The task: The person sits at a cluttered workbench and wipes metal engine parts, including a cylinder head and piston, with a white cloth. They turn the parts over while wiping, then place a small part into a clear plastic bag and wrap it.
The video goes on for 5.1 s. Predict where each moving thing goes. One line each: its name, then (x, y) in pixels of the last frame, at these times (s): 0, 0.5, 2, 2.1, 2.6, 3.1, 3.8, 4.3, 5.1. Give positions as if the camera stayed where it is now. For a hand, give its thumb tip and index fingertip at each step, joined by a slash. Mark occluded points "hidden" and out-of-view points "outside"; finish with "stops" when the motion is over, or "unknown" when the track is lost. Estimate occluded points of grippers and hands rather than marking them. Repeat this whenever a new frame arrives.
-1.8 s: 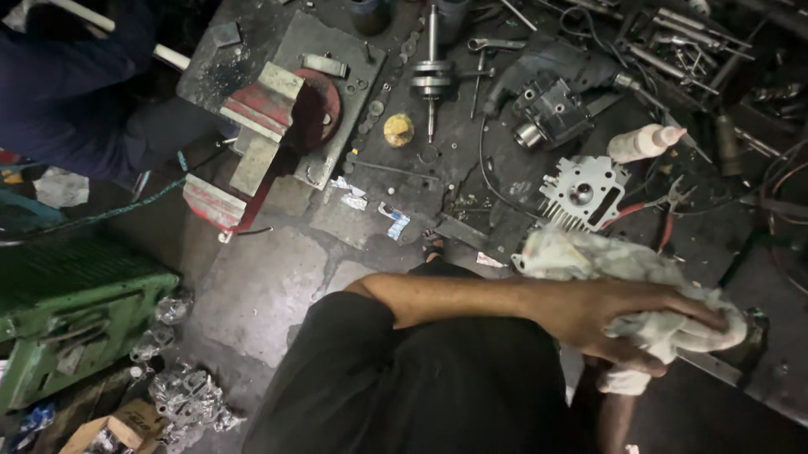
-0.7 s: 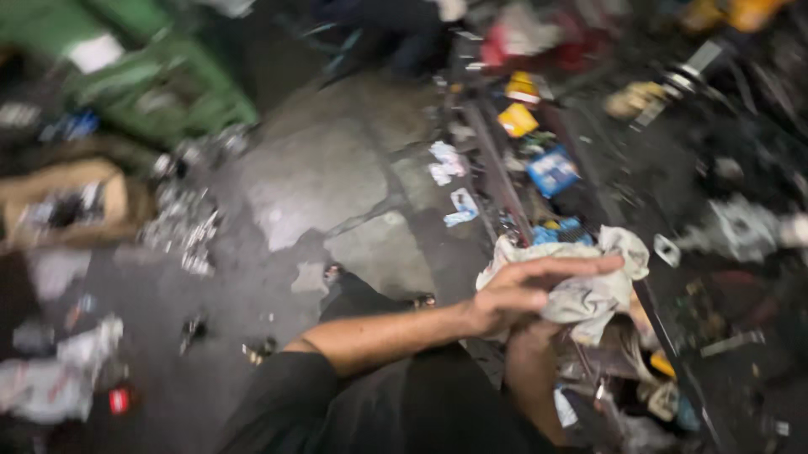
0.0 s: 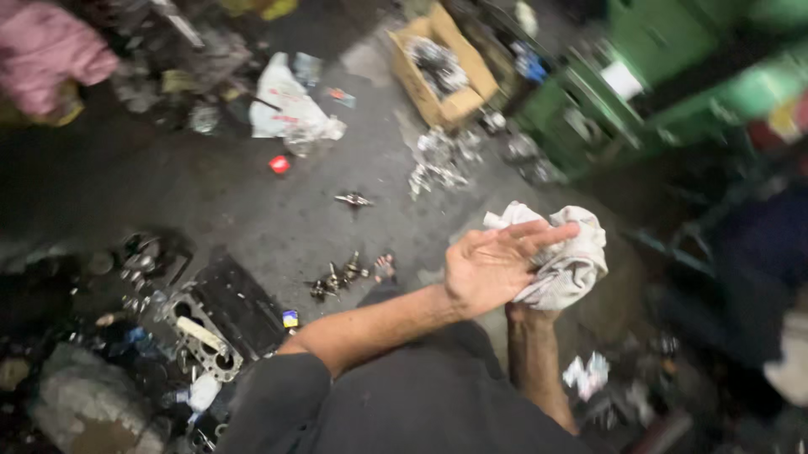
white cloth rag: (562, 256) (480, 27) outside outside outside outside outside outside outside
left hand: (485, 230)/(541, 229) (377, 58)/(403, 51) outside outside outside outside outside outside outside
right hand: (562, 264)/(556, 229) (510, 9)/outside outside outside outside outside outside outside outside

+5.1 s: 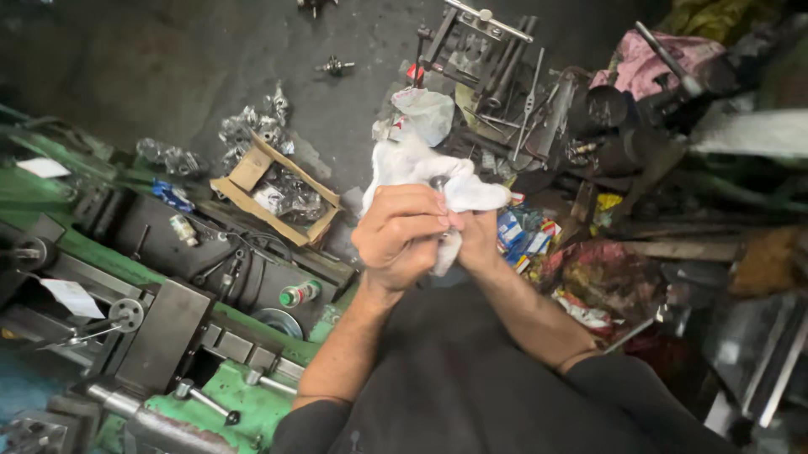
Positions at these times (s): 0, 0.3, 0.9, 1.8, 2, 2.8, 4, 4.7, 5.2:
white cloth rag: (429, 183) (413, 87) outside outside outside outside outside outside outside
small steel engine valve: (441, 189) (404, 43) outside outside outside outside outside hidden hidden
left hand: (447, 208)/(442, 217) (429, 101)/(428, 79) outside outside outside outside outside outside outside
right hand: (459, 196)/(445, 186) (427, 91)/(413, 86) outside outside outside outside outside outside outside

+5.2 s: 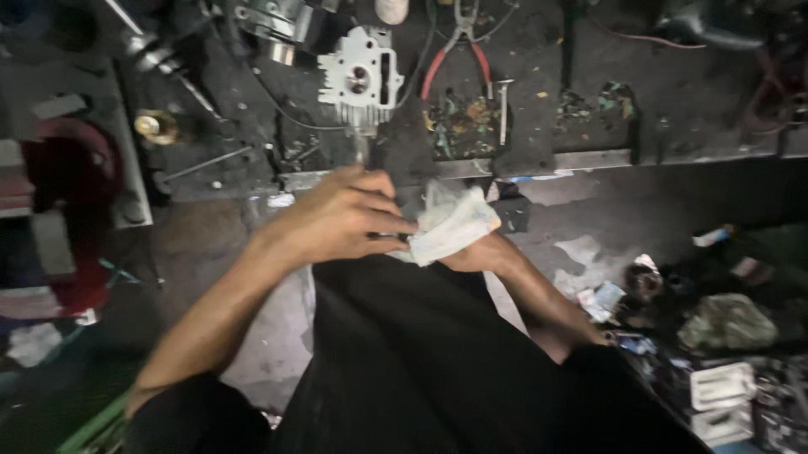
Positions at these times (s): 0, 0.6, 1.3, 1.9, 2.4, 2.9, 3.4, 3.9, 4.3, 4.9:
white cloth rag: (451, 223) (442, 169) (458, 140) (440, 122) (433, 111) (362, 134) (415, 97) (418, 120) (412, 125) (399, 123)
small steel engine valve: hidden (307, 62) (327, 68) (347, 66) stops
small steel engine valve: hidden hidden hidden hidden hidden hidden (391, 79) (370, 83) (354, 87) (330, 93)
left hand: (401, 256)/(414, 232) (312, 83)/(305, 55) (344, 73)/(340, 62) (359, 78)/(355, 64) (378, 124)/(358, 76) (393, 100)/(401, 89) (388, 94)/(380, 87) (395, 116)/(391, 112) (372, 109)/(377, 77) (320, 102)/(322, 77)
right hand: (419, 244)/(413, 239) (459, 172)/(445, 156) (504, 138)/(468, 101) (474, 119)/(454, 77) (465, 113)/(442, 75) (413, 146)/(410, 130) (425, 113)/(422, 101) (417, 109)/(398, 97) (408, 132)/(396, 122) (415, 135)/(399, 124)

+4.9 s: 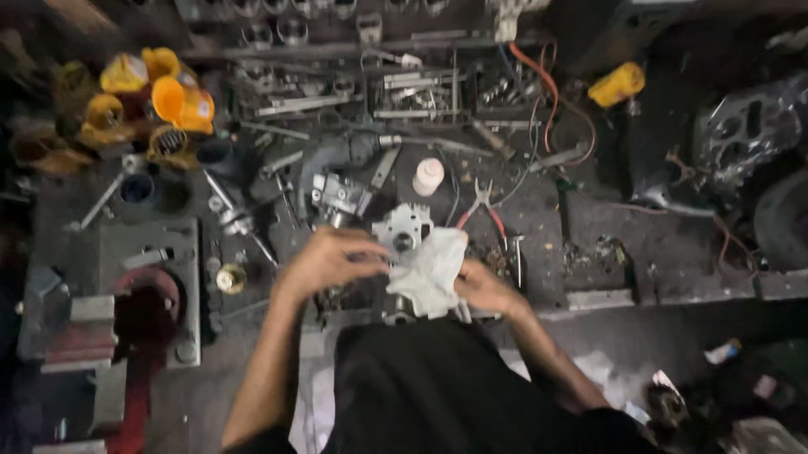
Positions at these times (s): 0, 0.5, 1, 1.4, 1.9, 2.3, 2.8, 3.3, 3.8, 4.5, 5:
white cloth rag: (432, 271) (445, 275) (443, 275) (442, 277) (444, 287) (446, 314) (424, 290) (417, 283) (417, 288) (418, 287) (424, 306)
small steel engine valve: (389, 262) (392, 239) (393, 244) (404, 247) stops
left hand: (382, 271)/(385, 253) (389, 243)/(383, 229) (395, 251)/(390, 238) (398, 256)/(402, 242) (401, 233)/(406, 210) (449, 336)/(439, 327) (417, 296)/(417, 283) (408, 278)/(403, 275) (408, 279)/(402, 272) (413, 281)/(405, 273) (408, 305)/(403, 296)
right hand: (446, 281)/(432, 272) (460, 271)/(454, 261) (456, 272)/(450, 262) (451, 272)/(442, 265) (455, 307)/(441, 286) (461, 268)/(457, 261) (424, 270)/(402, 249) (425, 258)/(406, 246) (437, 259)/(403, 248) (433, 266)/(403, 250) (420, 278)/(399, 253)

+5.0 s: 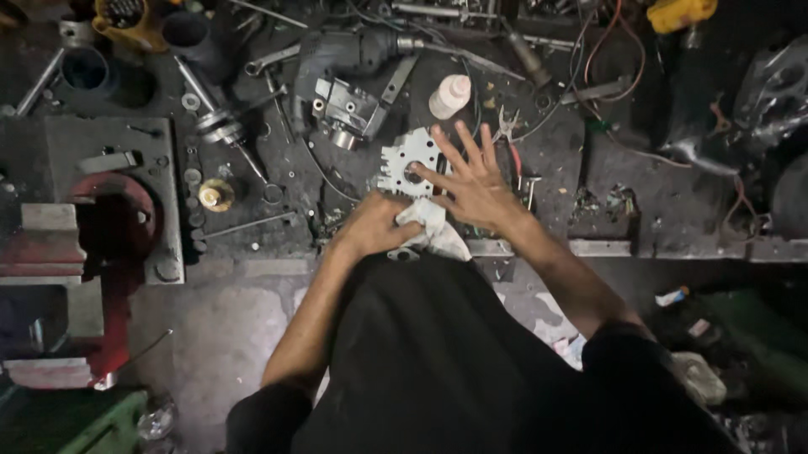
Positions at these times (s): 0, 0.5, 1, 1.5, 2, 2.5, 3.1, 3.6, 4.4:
white cloth rag: (433, 230) (431, 223) (434, 225) (466, 215) (412, 325) (349, 424) (368, 409) (378, 379) hidden
left hand: (416, 228)/(411, 217) (412, 218)/(414, 203) (418, 220)/(427, 202) (483, 283)/(498, 260) (386, 296)/(386, 302) outside (367, 450)/(355, 426) outside/(317, 448) (342, 443)/(335, 421)
right hand: (432, 200)/(413, 169) (431, 189)/(406, 166) (469, 187)/(451, 161) (448, 245)/(430, 219) (437, 360)/(409, 330) (387, 441)/(399, 424) (374, 399)/(363, 383) (374, 386)/(360, 356) (408, 363)/(413, 347)

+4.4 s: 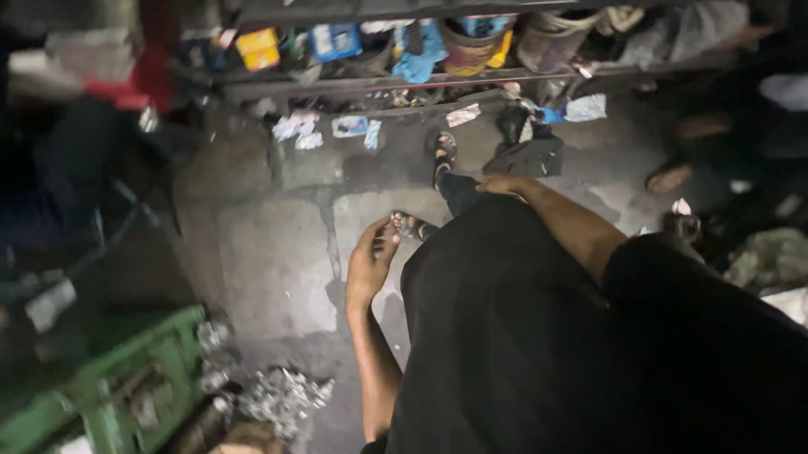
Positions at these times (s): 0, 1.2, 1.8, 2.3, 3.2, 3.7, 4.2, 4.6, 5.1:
left hand: (394, 239)/(385, 219) (581, 132)/(596, 115) (593, 98)/(593, 73) (618, 35)/(615, 38) (639, 85)/(641, 91) (711, 79)/(719, 80) (721, 106)/(739, 103) (731, 96)/(736, 98) (794, 126)/(793, 123)
right hand: (457, 187)/(460, 177) (613, 165)/(605, 167) (638, 151)/(627, 159) (614, 162)/(616, 154) (694, 176)/(689, 186) outside outside outside (705, 213)/(694, 212)

